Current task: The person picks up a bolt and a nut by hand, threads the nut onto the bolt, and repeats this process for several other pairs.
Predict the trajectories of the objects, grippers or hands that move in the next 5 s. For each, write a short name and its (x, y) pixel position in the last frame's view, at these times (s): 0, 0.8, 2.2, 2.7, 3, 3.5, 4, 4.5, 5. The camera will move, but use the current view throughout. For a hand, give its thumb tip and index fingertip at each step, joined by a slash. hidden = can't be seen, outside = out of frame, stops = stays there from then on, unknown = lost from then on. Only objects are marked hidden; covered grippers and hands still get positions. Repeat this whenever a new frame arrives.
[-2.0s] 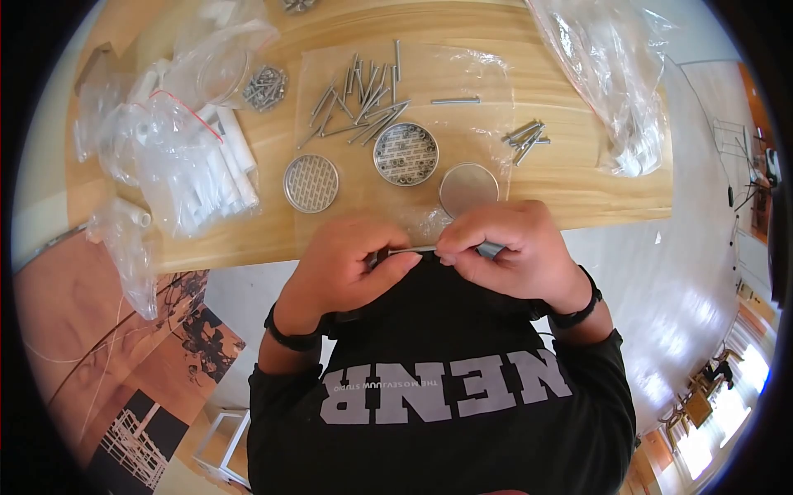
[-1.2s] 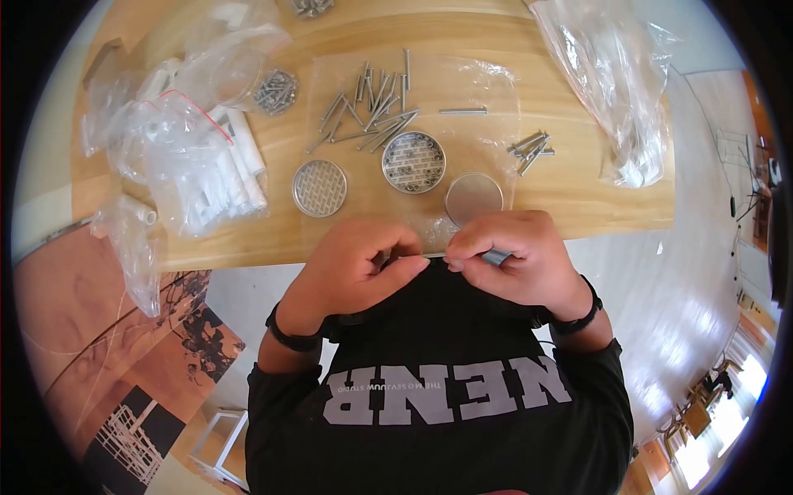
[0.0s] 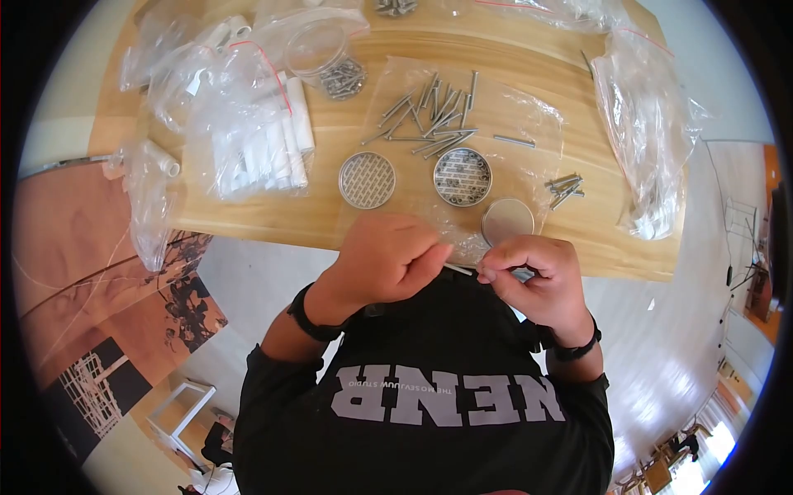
long silver bolt: (456, 267) (389, 126) (380, 146) stops
left hand: (448, 252)/(426, 255) (390, 125)/(374, 119) (422, 245)/(423, 227) (453, 276)/(440, 270) (456, 268)/(444, 261) (453, 261)/(443, 254) (455, 260)/(448, 248) (455, 264)/(445, 252) (444, 262)/(438, 250)
right hand: (489, 273)/(489, 266) (545, 195)/(548, 178) (512, 265)/(515, 258) (475, 280)/(478, 270) (486, 270)/(490, 265) (479, 266)/(485, 257) (467, 265)/(470, 275) (479, 266)/(491, 256) (480, 270)/(490, 259)

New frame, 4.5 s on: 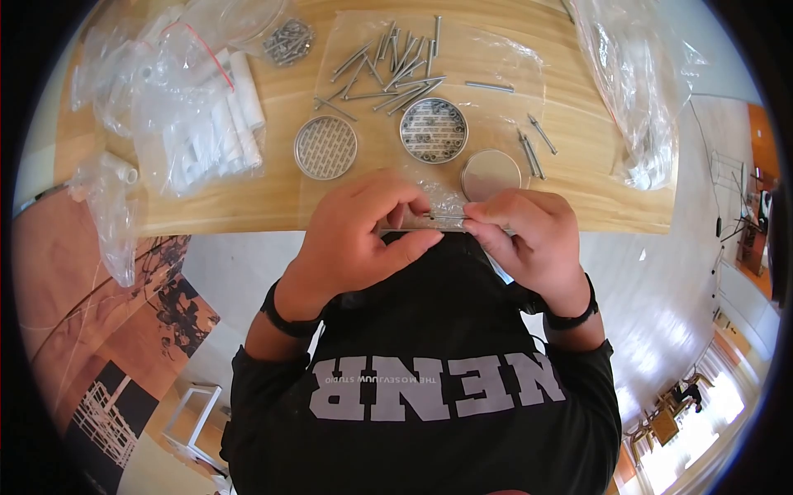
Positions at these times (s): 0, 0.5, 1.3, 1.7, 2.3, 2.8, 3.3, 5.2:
left hand: (434, 230)/(421, 218) (421, 229)/(413, 216) (434, 225)/(431, 203) (432, 234)/(426, 217) (439, 226)/(435, 204) (424, 225)/(424, 212) (424, 233)/(428, 218) (435, 222)/(431, 213)

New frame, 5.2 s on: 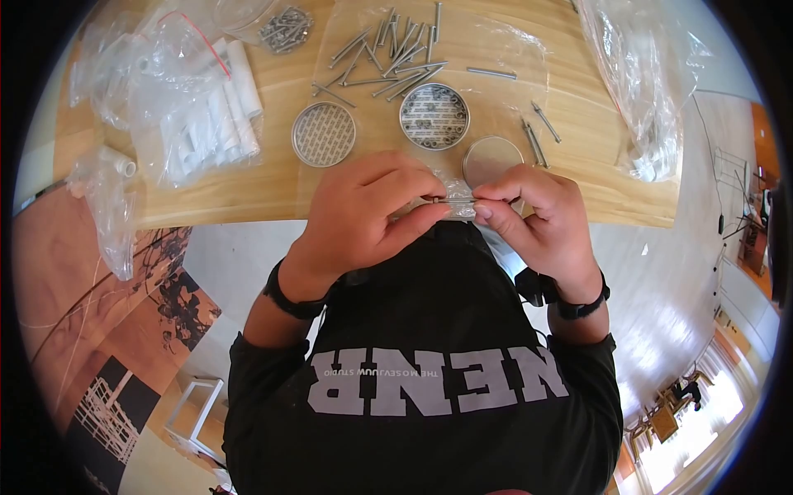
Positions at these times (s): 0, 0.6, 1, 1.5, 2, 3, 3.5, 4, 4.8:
long silver bolt: (456, 200) (458, 202) (462, 205) (457, 210) (458, 204) (459, 204) (464, 201) (485, 196) (475, 95)
left hand: (436, 208)/(432, 199) (435, 214)/(436, 195) (439, 211)/(445, 201) (441, 224)/(434, 211) (436, 210)/(436, 197) (438, 210)/(435, 199) (430, 194)/(423, 189) (428, 119)/(428, 101) (354, 215)/(361, 203)
right hand: (471, 214)/(485, 200) (475, 211)/(487, 200) (476, 213)/(490, 202) (474, 217)/(487, 205) (473, 215)/(487, 204) (472, 218)/(487, 207) (477, 213)/(490, 203) (501, 202)/(508, 197) (555, 137)/(560, 121)

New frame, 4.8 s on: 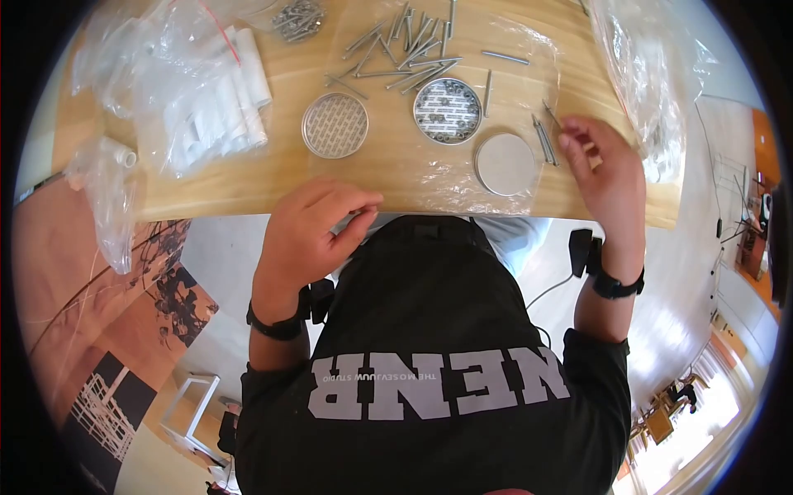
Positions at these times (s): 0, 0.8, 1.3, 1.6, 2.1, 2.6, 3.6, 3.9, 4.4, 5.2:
long silver bolt: (540, 139) (539, 122) (471, 215) (480, 216) (488, 215) (484, 223) (494, 206) (505, 211) (498, 205) (497, 213)
small silver nut: hidden (526, 114) (458, 214) (465, 214) (469, 214) (470, 211) stops
left hand: (365, 209)/(373, 196) (397, 216)/(399, 207) (443, 214)/(453, 195) (457, 224)/(451, 215) (465, 225)/(458, 214) (460, 231)/(457, 222) (468, 214)/(464, 200) (468, 213)/(464, 198) (472, 216)/(465, 202) (474, 218)/(463, 207)
right hand: (566, 137)/(571, 121) (551, 135)/(562, 132) (499, 218)/(511, 208) (492, 222)/(504, 212) (493, 218)/(502, 216) (485, 232)/(503, 221) (506, 206)/(510, 211) (507, 218)/(510, 207) (492, 219)/(499, 215) (505, 215)/(501, 216)

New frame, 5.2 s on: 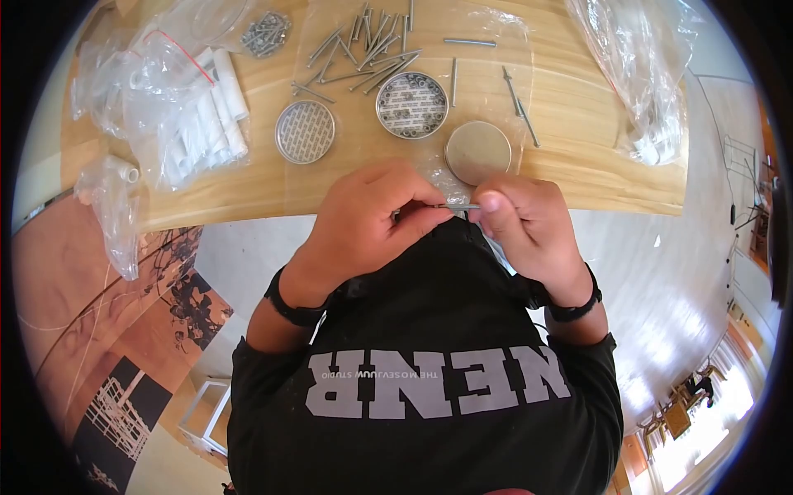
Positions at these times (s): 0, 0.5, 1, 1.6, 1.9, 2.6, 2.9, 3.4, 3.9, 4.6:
long silver bolt: (460, 207) (468, 203) (453, 207) (461, 210) (458, 214) (457, 207) (454, 212) (445, 213) (445, 212) (441, 225)
left hand: (442, 214)/(428, 203) (440, 213)/(428, 201) (433, 212)/(423, 203) (439, 220)/(423, 209) (443, 223)/(427, 214) (438, 219)/(422, 207) (433, 217)/(419, 208) (432, 217)/(422, 210) (437, 219)/(422, 210) (440, 232)/(430, 219)
right hand: (474, 208)/(472, 210) (476, 210)/(473, 211) (468, 210)/(465, 200) (466, 215)/(476, 210) (461, 221)/(473, 218) (463, 217)/(473, 217) (462, 222)/(465, 219) (455, 229)/(462, 225) (477, 217)/(460, 198) (456, 247)/(450, 226)

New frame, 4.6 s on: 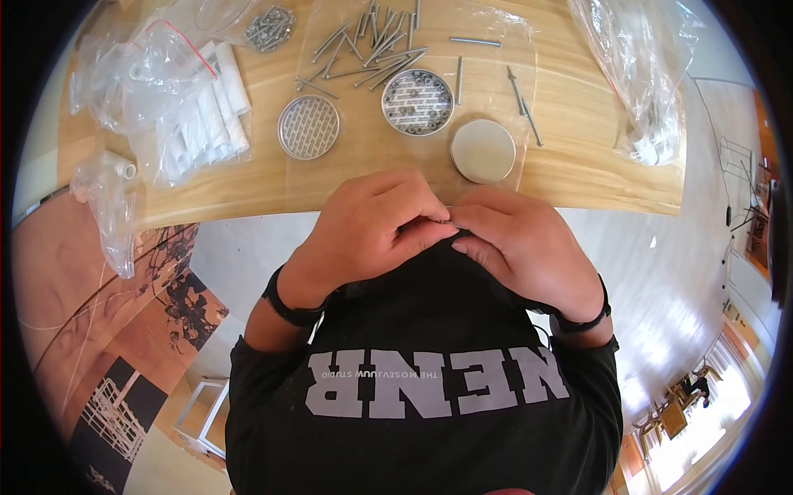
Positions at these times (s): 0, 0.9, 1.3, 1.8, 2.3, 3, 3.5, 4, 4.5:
long silver bolt: (446, 223) (454, 236) (451, 242) (452, 248) (450, 246) (451, 249) (453, 243) (452, 240) (454, 248)
left hand: (444, 229)/(435, 216) (443, 250)/(434, 231) (444, 252)/(431, 234) unknown
right hand: (461, 245)/(455, 223) (464, 254)/(458, 236) (468, 246)/(452, 235) (465, 250)/(452, 240) (464, 252)/(461, 243) (466, 255)/(455, 243) (466, 250)/(457, 241) (465, 246)/(461, 236) (463, 255)/(464, 239)

